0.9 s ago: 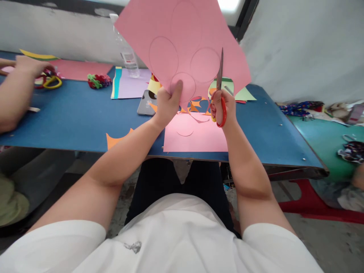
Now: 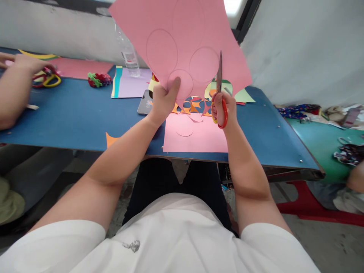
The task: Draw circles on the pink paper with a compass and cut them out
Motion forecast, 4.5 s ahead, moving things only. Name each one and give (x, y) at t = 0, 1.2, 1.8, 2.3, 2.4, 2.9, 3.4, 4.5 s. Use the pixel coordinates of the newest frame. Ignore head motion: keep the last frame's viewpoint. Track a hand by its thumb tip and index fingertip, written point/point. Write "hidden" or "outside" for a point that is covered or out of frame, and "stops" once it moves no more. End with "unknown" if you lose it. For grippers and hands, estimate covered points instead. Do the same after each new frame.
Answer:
left hand: (181, 75)/(175, 93) (176, 69)/(168, 93) (172, 67)/(171, 86) unknown

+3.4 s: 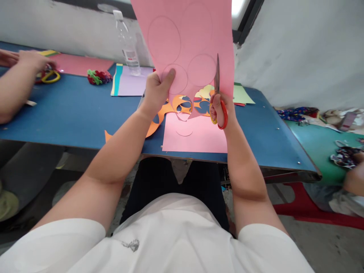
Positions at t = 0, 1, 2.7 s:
pink paper sheet with drawn circles: (186, 42) (185, 40) (199, 86)
scissors with red and yellow handles: (218, 96) (218, 97) (215, 109)
left hand: (178, 68)/(176, 79) (176, 64)/(172, 81) (198, 123)/(193, 124)
right hand: (214, 92)/(213, 105) (215, 93)/(212, 106) (205, 101)/(211, 107)

